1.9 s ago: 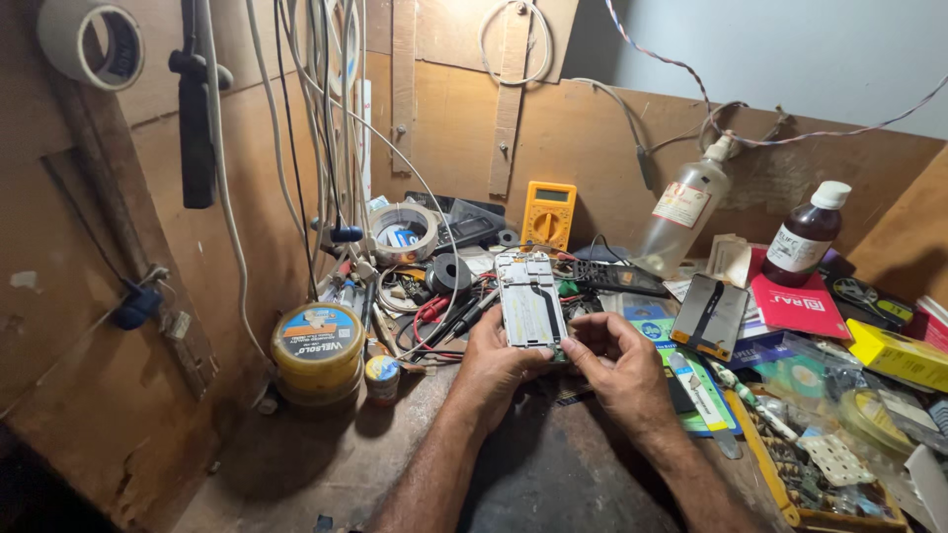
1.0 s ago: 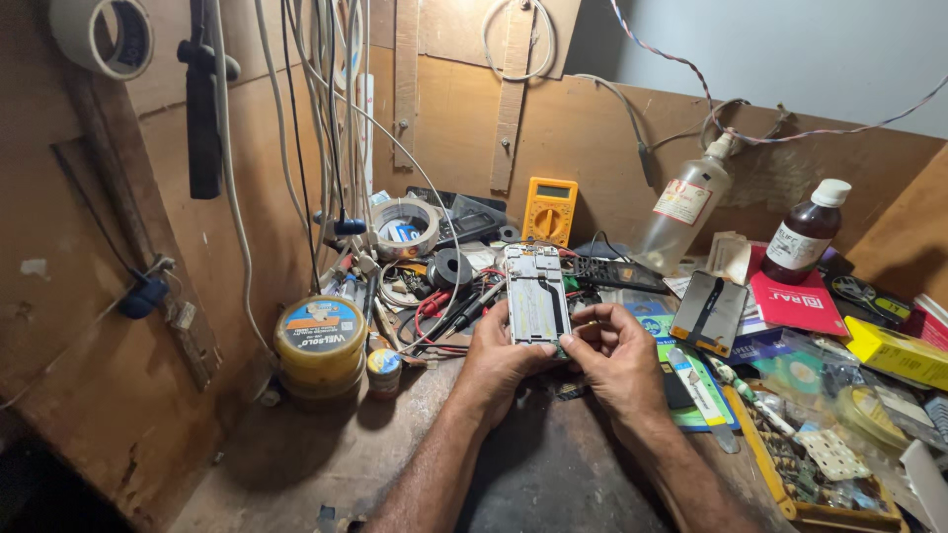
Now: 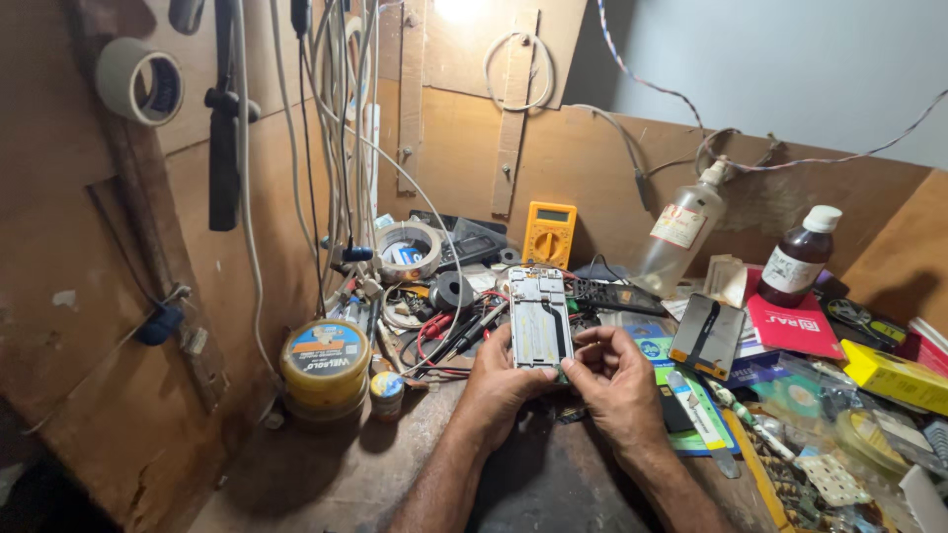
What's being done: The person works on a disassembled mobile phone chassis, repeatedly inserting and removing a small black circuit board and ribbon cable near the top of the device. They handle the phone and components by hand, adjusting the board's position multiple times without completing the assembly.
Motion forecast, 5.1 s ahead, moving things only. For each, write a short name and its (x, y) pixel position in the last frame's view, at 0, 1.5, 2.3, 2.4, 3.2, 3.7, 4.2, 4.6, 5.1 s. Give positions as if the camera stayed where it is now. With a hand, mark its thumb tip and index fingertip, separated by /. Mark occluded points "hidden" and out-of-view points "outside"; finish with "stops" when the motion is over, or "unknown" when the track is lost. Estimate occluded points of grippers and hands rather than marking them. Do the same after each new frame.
white phone chassis: (539, 320) (529, 321) (547, 314) (547, 316) (529, 309) (526, 319) (518, 318) (523, 319) (514, 312)
small black circuit board: hidden hidden hidden hidden hidden (642, 424) (639, 408) (665, 386) (639, 372)
left hand: (554, 372)/(546, 325) (545, 366)/(540, 328) (561, 365)/(553, 323) (560, 362)/(553, 323) (546, 360)/(530, 306) (524, 333)/(525, 295) (491, 307)/(516, 293) (503, 312)/(521, 298) (483, 299)/(526, 295)
right hand: (563, 363)/(576, 338) (567, 378)/(568, 355) (576, 356)/(576, 347) (576, 357)/(578, 348) (633, 344)/(636, 338) (701, 369)/(705, 369) (632, 420)/(671, 425) (665, 388)/(674, 381) (646, 373)/(657, 358)

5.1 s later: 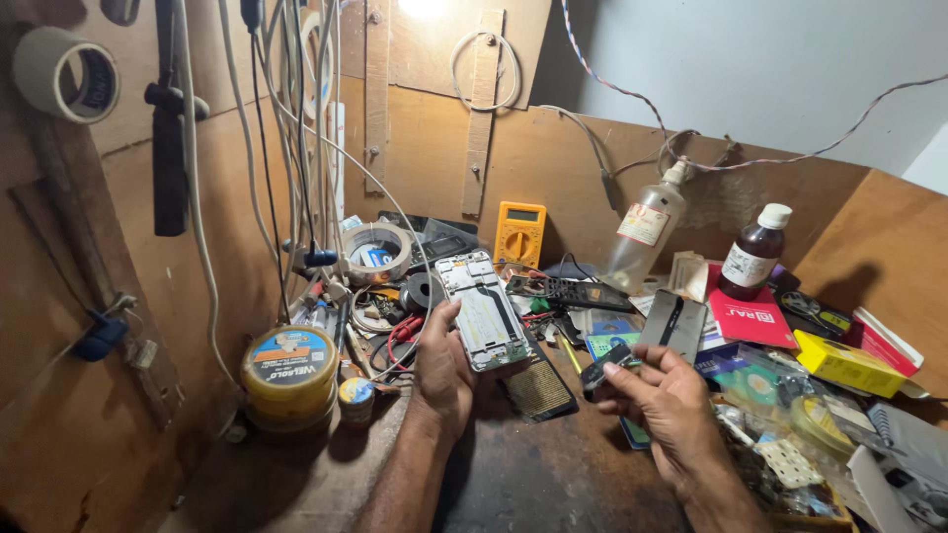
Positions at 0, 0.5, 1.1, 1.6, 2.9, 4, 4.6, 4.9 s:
white phone chassis: (483, 311) (487, 301) (516, 331) stops
small black circuit board: (607, 367) (583, 352) (574, 351) (542, 367) (541, 350) (566, 348) (573, 356) (570, 358)
left hand: (451, 299)/(495, 293) (458, 295)/(483, 270) (496, 327)/(511, 301) (491, 331)/(511, 308) stops
right hand: (614, 368)/(624, 352) (598, 349)/(601, 340) (600, 353)/(596, 346) (572, 364)/(566, 352) (567, 375)/(569, 365) (593, 362)/(592, 350) (576, 373)/(586, 330) (575, 369)/(578, 333)

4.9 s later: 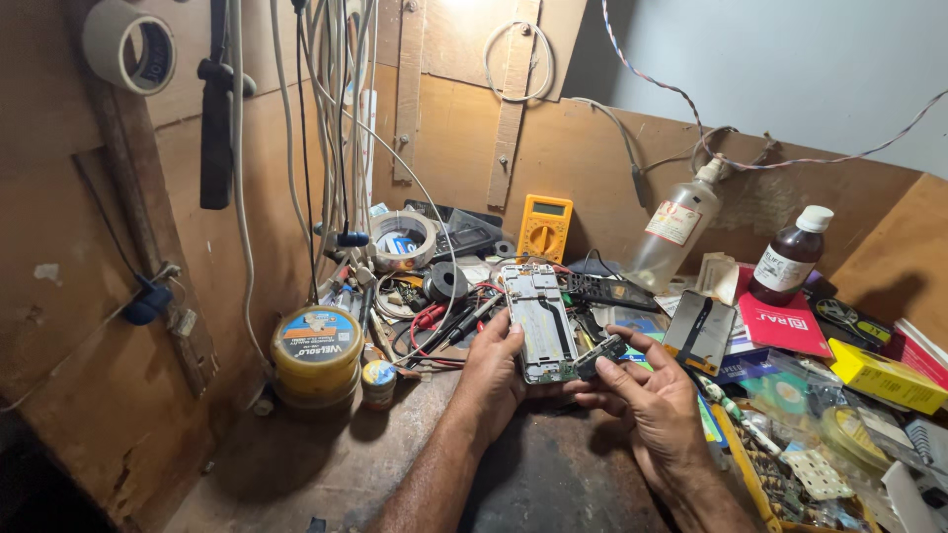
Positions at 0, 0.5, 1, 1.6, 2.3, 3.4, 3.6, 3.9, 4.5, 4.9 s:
white phone chassis: (539, 324) (541, 325) (544, 321) (547, 322) (542, 320) (534, 326) (531, 328) (535, 326) (529, 310) (551, 306)
small black circuit board: (600, 354) (591, 347) (557, 367) (554, 369) (560, 360) (543, 362) (536, 364) (542, 358) (552, 347) (588, 343)
left hand: (522, 321)/(541, 302) (523, 319)/(542, 301) (527, 319)/(545, 303) (527, 323)/(544, 302) (554, 361)/(547, 313) (524, 329)/(540, 323) (524, 329)/(542, 325) (525, 331)/(543, 329) (516, 320)/(528, 311) (528, 306)/(560, 312)
right hand: (604, 365)/(608, 329) (604, 368)/(617, 324) (585, 366)/(580, 354) (579, 364)/(576, 354) (590, 353)/(588, 344) (567, 384)/(557, 359) (557, 386)/(542, 358) (561, 393)/(536, 363) (597, 349)/(597, 353) (603, 339)/(597, 347)

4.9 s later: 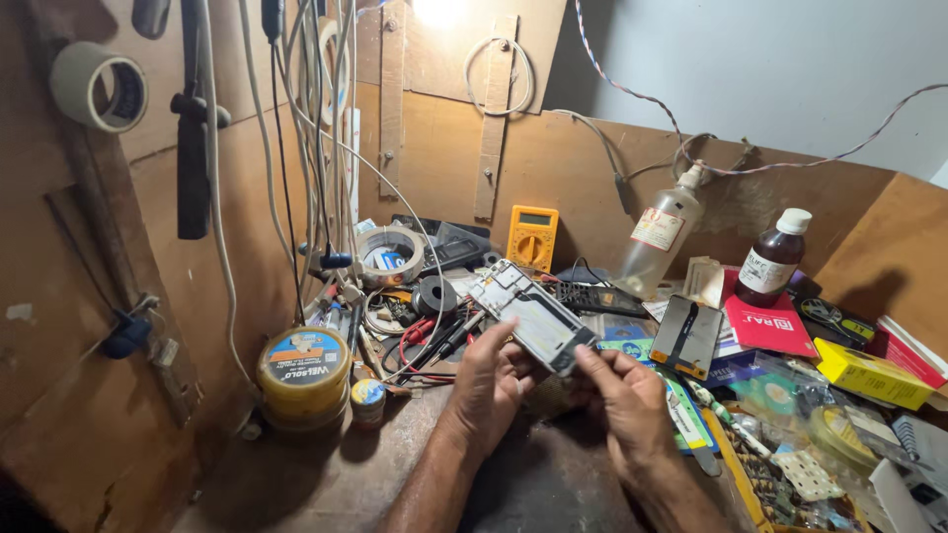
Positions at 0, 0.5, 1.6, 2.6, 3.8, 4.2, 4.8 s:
white phone chassis: (533, 317) (565, 387) (542, 433) (545, 433) (539, 438) stops
small black circuit board: (570, 352) (592, 335) (549, 366) stops
left hand: (510, 318)/(543, 322) (476, 298)/(532, 340) (538, 355)/(541, 355) (535, 349)/(539, 350) (533, 344)/(538, 359) (534, 347)/(533, 356) (541, 359)/(535, 363)
right hand: (585, 348)/(580, 355) (604, 332)/(592, 334) (562, 361)/(556, 372) (575, 357)/(567, 372) (571, 357)/(560, 367) (568, 358)/(556, 371) (566, 366)/(556, 368)

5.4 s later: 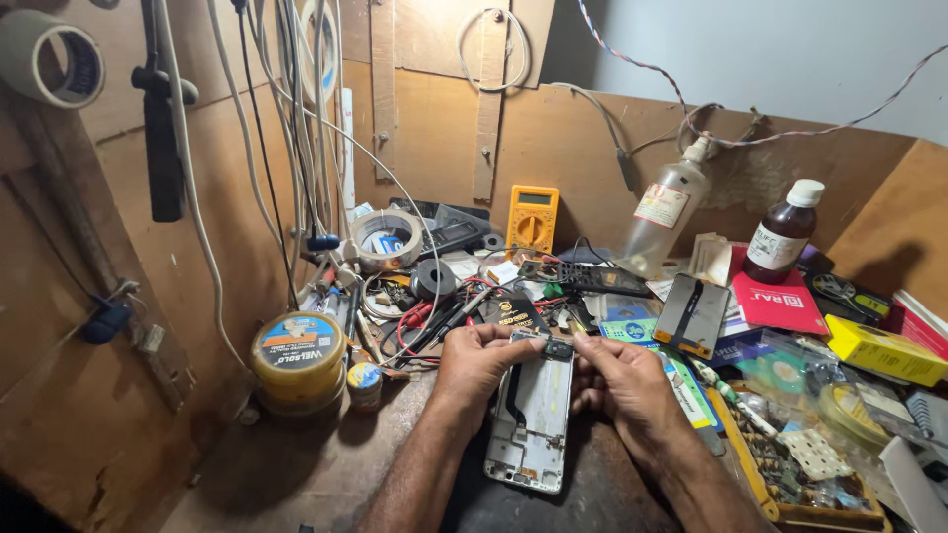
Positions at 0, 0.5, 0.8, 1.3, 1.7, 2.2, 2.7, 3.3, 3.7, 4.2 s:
white phone chassis: (532, 413) (536, 411) (510, 382) (480, 380) (454, 366) (474, 413) (476, 414) (494, 424) (489, 425) (487, 419)
small black circuit board: (551, 348) (551, 344) (532, 316) (508, 309) (483, 292) (496, 344) (494, 342) (508, 357) (504, 364) (505, 352)
black and gold Super X screen protector: (514, 314) (514, 314) (514, 314) (539, 352) (536, 345) (529, 349) (590, 285) (592, 299) (583, 302) (583, 302)
left hand: (537, 344)/(528, 341) (535, 341)/(540, 341) (510, 316)/(519, 314) (485, 306)/(496, 302) (459, 290)/(473, 290) (475, 342)/(488, 339) (471, 340)/(484, 337) (487, 350)/(490, 350) (488, 358)/(492, 364) (481, 349)/(487, 350)
right hand: (580, 332)/(565, 355) (578, 344)/(568, 349) (590, 333)/(574, 338) (547, 375)/(551, 369) (541, 374)/(560, 349) (549, 377)/(568, 329) (620, 315)/(621, 307) (619, 313)/(645, 296) (555, 356)/(561, 353) (560, 367)/(563, 362)

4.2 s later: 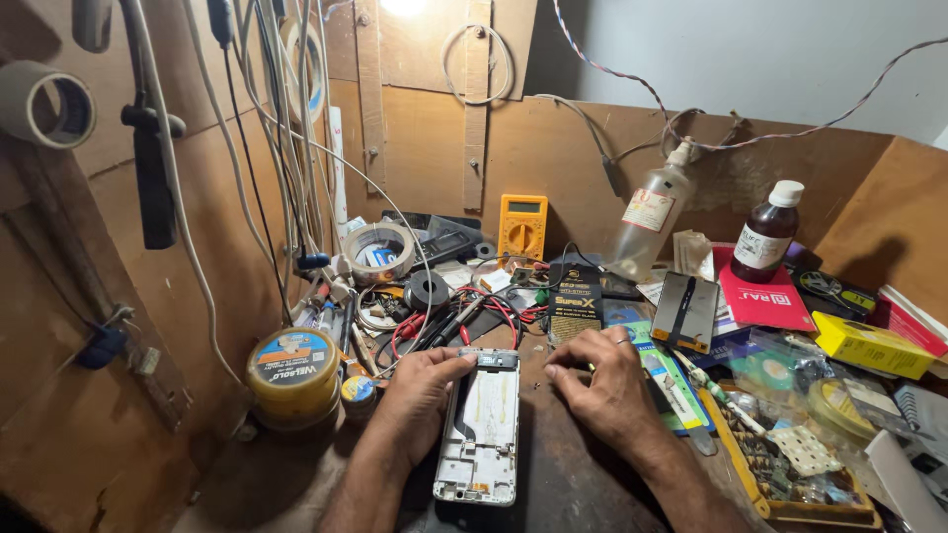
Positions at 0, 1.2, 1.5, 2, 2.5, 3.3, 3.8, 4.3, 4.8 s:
left hand: (472, 357)/(478, 358) (480, 363)/(491, 362) stops
right hand: (551, 372)/(554, 367) (532, 388)/(534, 373) (544, 366)/(550, 362) (548, 367)/(555, 369) (545, 356)/(553, 356) (503, 363)/(507, 362) (494, 371)/(495, 367) (498, 367)/(494, 369) (517, 353)/(515, 352)

